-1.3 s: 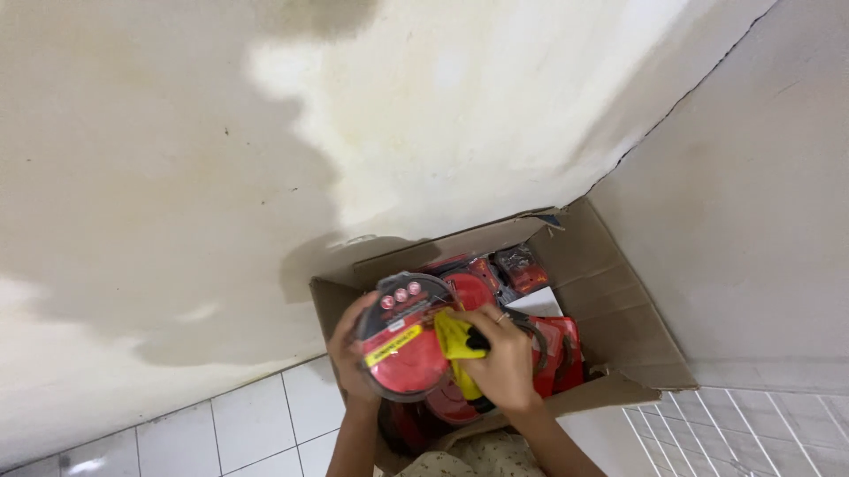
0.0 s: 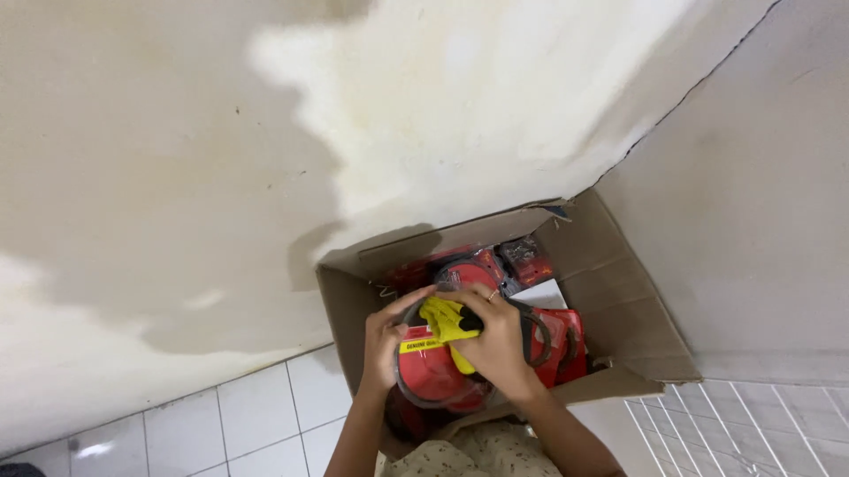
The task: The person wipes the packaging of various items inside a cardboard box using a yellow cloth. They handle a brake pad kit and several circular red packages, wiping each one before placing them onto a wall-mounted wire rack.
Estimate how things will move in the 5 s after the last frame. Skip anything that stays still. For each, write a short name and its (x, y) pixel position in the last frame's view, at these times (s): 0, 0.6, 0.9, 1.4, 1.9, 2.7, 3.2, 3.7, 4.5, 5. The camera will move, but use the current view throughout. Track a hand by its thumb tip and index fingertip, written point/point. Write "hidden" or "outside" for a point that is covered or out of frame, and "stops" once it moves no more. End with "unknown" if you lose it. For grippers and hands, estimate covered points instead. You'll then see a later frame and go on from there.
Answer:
round red and black TNP package: (431, 351) (435, 329) (436, 337) (410, 320) (430, 332) (421, 332) (408, 310) (418, 315) (432, 325) (433, 324)
yellow cloth with black edge: (450, 326) (414, 368) (433, 332) (456, 345) (460, 309) (473, 314) (419, 329) (428, 335) (459, 321) (456, 319)
left hand: (401, 325)/(423, 289) (397, 322)/(416, 285) (400, 325)/(417, 287) (367, 325)/(376, 285) (389, 330)/(404, 289) (377, 330)/(391, 290) (360, 316)/(370, 277) (368, 310)/(380, 275) (394, 316)/(406, 280) (396, 321)/(409, 279)
right hand: (445, 334)/(439, 302) (422, 366)/(415, 336) (436, 338)/(436, 303) (454, 345)/(462, 316) (457, 311)/(468, 282) (473, 310)/(476, 280) (432, 379)/(413, 330) (449, 378)/(431, 353) (455, 335)/(459, 322) (449, 335)/(455, 324)

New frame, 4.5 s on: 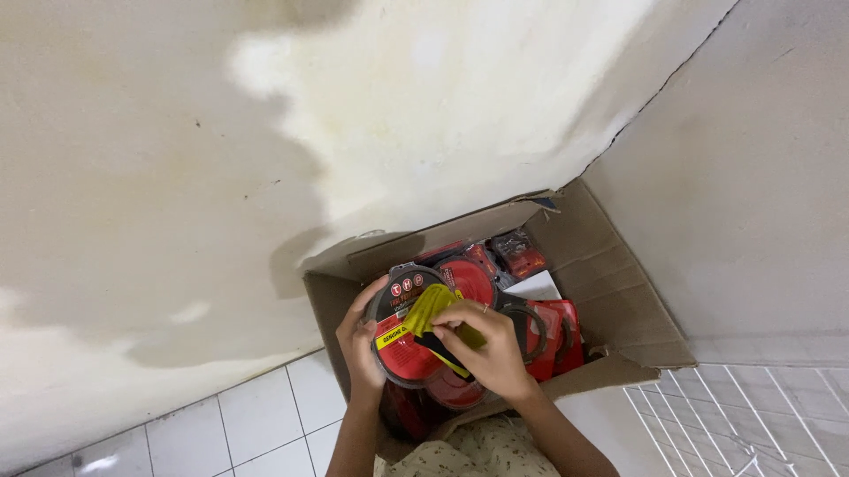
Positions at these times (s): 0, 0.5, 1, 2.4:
yellow cloth with black edge: (439, 319) (435, 318) (435, 312) (508, 242)
right hand: (436, 334)/(438, 321) (430, 334)/(434, 323) (414, 337)/(425, 318) (546, 274)/(557, 274)

